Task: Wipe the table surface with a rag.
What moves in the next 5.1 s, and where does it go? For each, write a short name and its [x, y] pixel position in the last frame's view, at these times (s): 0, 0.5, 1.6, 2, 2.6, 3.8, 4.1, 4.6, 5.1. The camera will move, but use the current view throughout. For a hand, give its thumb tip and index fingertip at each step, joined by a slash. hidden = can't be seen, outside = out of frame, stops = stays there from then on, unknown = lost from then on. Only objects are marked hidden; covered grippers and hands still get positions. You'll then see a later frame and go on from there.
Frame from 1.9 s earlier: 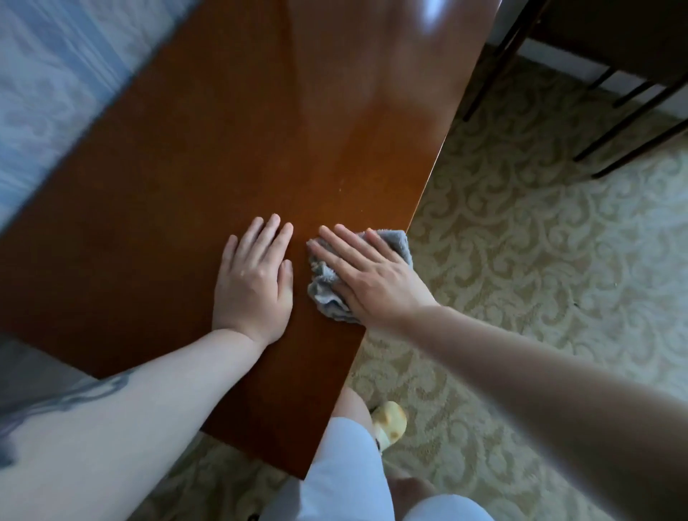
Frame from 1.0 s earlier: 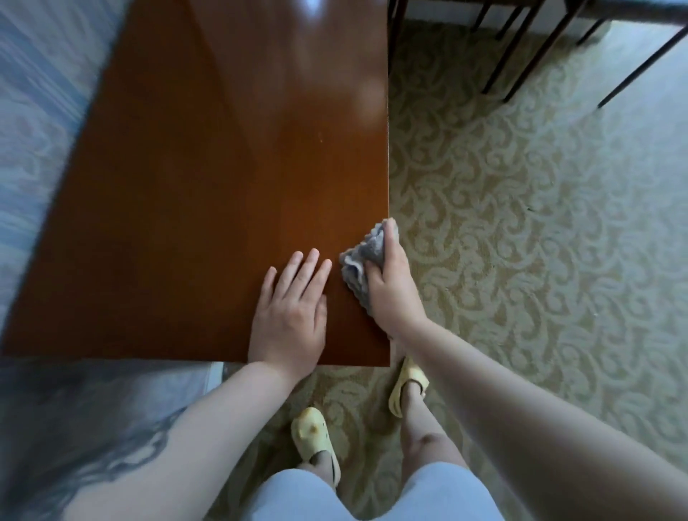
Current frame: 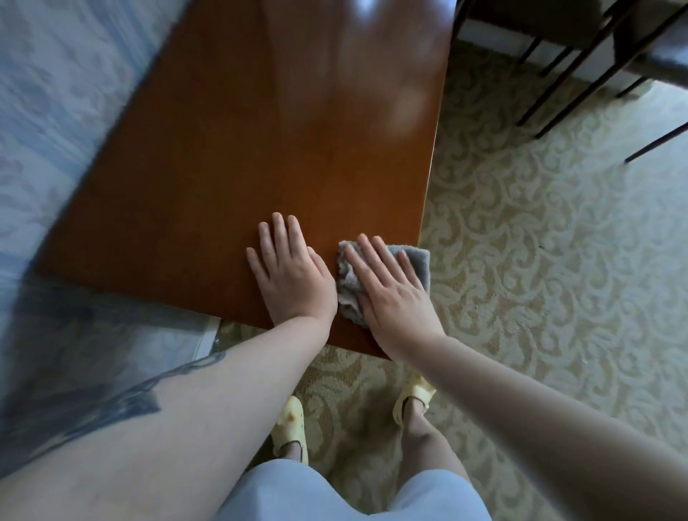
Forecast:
grey rag: [382, 277] [380, 241] [311, 227] [296, 257] [300, 313] [254, 309] [272, 317] [159, 287] [154, 294]
left hand: [305, 247]/[287, 218] [290, 255]/[269, 231] [341, 278]/[302, 287] [349, 278]/[320, 304] [394, 268]/[374, 306] [357, 300]/[347, 355] [321, 349]/[306, 392] [284, 314]/[260, 353] [287, 297]/[254, 328]
right hand: [360, 286]/[354, 245] [372, 253]/[334, 233] [333, 251]/[291, 258] [317, 263]/[285, 289] [316, 310]/[306, 348] [255, 336]/[245, 343] [270, 339]/[265, 339] [161, 318]/[166, 315] [158, 314]/[154, 327]

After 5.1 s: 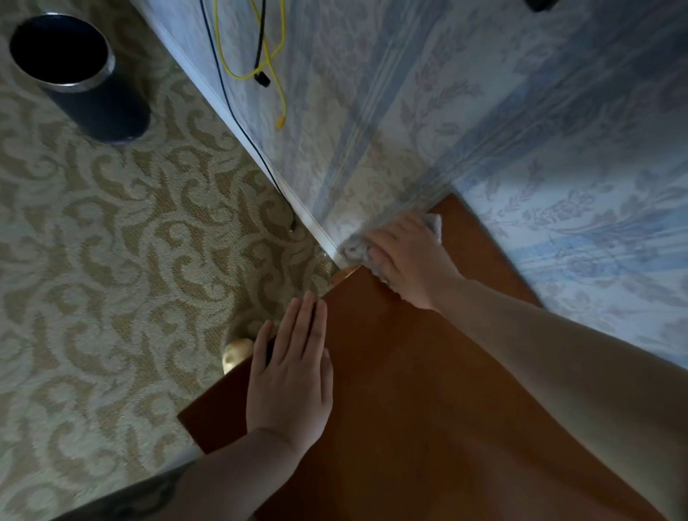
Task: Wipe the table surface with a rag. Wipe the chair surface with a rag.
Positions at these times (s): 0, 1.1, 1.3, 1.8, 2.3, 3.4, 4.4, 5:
grey rag: [392, 249] [477, 391] [419, 452] outside outside outside hidden hidden
left hand: [323, 349]/[315, 303] [377, 442]/[390, 391] [372, 452]/[383, 398] outside/[429, 489] outside outside unknown
right hand: [375, 243]/[367, 234] [455, 409]/[474, 380] [397, 491]/[407, 463] outside outside outside unknown

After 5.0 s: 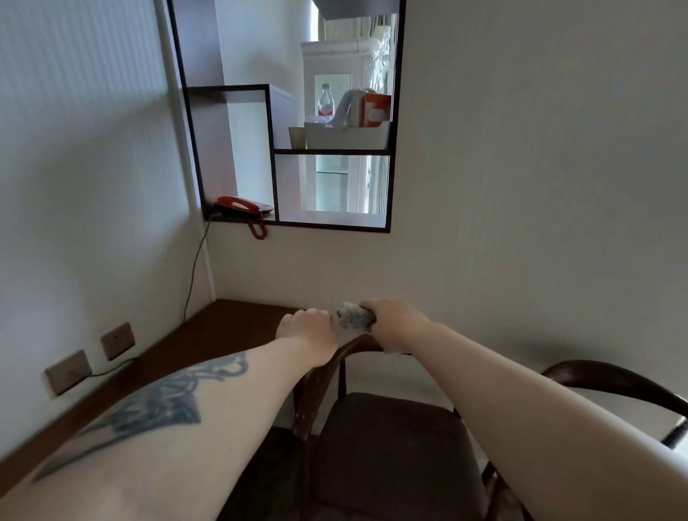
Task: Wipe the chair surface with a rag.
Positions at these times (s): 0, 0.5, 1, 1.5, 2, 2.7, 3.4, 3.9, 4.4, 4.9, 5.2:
grey rag: [355, 318] [347, 297] [359, 286] [344, 303] [321, 333] [317, 419] [315, 425] [318, 392] [321, 390] [320, 371] [313, 379]
left hand: [330, 324]/[327, 325] [319, 305]/[317, 307] [330, 291]/[327, 292] [325, 304]/[320, 305] [295, 341]/[293, 341] [281, 434]/[277, 431] [285, 440]/[291, 435] [291, 401]/[298, 406] [302, 403]/[297, 408] stops
right hand: [371, 324]/[355, 309] [359, 302]/[348, 288] [370, 289]/[357, 283] [354, 302]/[340, 298] [329, 331]/[318, 326] [322, 427]/[307, 431] [320, 437]/[299, 435] [326, 403]/[305, 394] [324, 403]/[307, 394] [323, 381]/[306, 371] [313, 389]/[297, 381]

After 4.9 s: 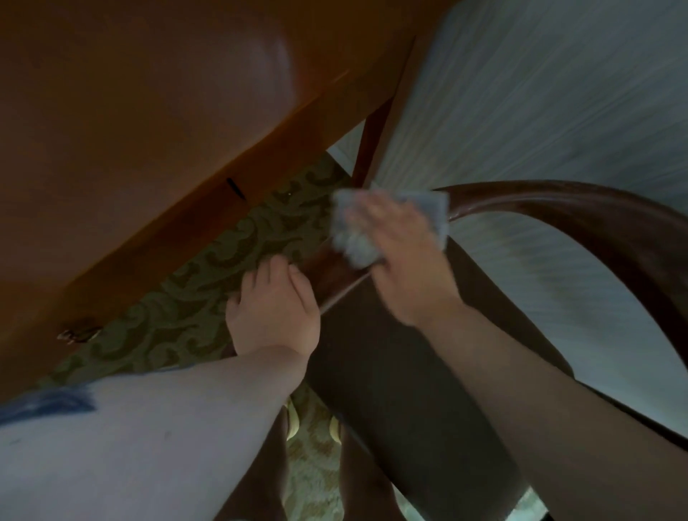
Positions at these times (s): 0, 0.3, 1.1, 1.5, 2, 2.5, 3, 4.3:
grey rag: [387, 223] [356, 233] [388, 232] [307, 329] [311, 284] [482, 212] [452, 204] [510, 181]
left hand: [290, 265]/[290, 270] [295, 267]/[293, 274] [288, 284]/[292, 269] [229, 306]/[261, 301] [272, 292]/[278, 290] [395, 214]/[389, 196] [397, 233]/[391, 185] [400, 214]/[394, 192]
right hand: [379, 252]/[351, 200] [341, 262]/[315, 215] [359, 260]/[354, 204] [280, 369]/[275, 305] [295, 320]/[266, 271] [444, 231]/[458, 174] [416, 219]/[408, 175] [470, 188]/[472, 180]

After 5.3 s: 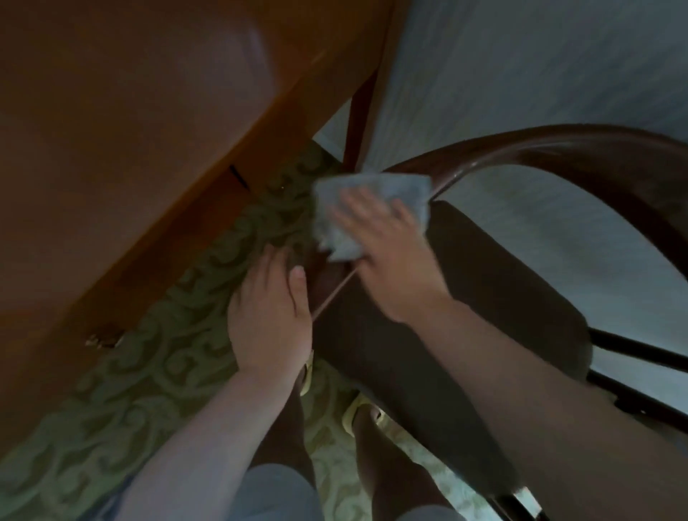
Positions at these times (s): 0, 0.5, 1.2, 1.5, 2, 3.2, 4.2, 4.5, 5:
grey rag: [369, 213] [330, 305] [390, 208] [507, 155] [573, 133] outside [677, 205] [683, 147] [553, 137]
left hand: [289, 263]/[284, 247] [245, 303]/[263, 283] [344, 237]/[325, 200] [423, 185]/[424, 139] [515, 163]/[509, 128] [590, 124]/[560, 128] [593, 123]/[564, 130] [578, 103]/[559, 124] [396, 196]/[390, 154]
right hand: [363, 251]/[336, 202] [324, 351]/[292, 299] [370, 247]/[354, 192] [465, 180]/[472, 128] [526, 132]/[536, 104] outside [681, 208]/outside outside/[687, 118] [536, 104]/[542, 133]

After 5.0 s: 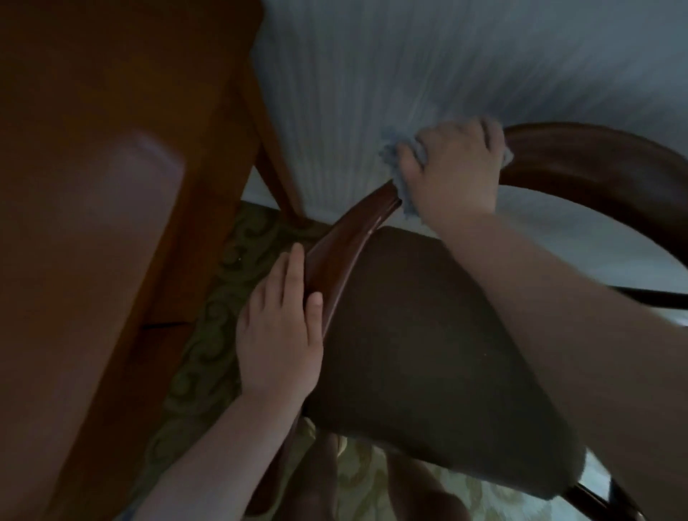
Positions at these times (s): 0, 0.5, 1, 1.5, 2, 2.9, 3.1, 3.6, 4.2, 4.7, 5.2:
grey rag: [439, 163] [271, 332] [265, 375] [306, 285] [334, 218] [599, 138] [669, 178] outside [492, 328] [375, 401] [378, 320]
left hand: [314, 290]/[293, 247] [254, 385]/[268, 371] [219, 454]/[245, 436] [254, 395]/[260, 374] [314, 259]/[301, 257] [453, 200]/[448, 133] [492, 167]/[474, 125] [429, 210]/[447, 146] [391, 348]/[384, 305] [325, 370]/[299, 354] [310, 365]/[289, 358]
right hand: [407, 143]/[429, 160] [238, 366]/[243, 350] [274, 409]/[242, 381] [295, 323]/[278, 281] [302, 238]/[301, 221] [580, 129]/[589, 100] [672, 162]/[683, 143] outside [483, 328]/[481, 308] [381, 429]/[356, 409] [366, 350]/[361, 322]

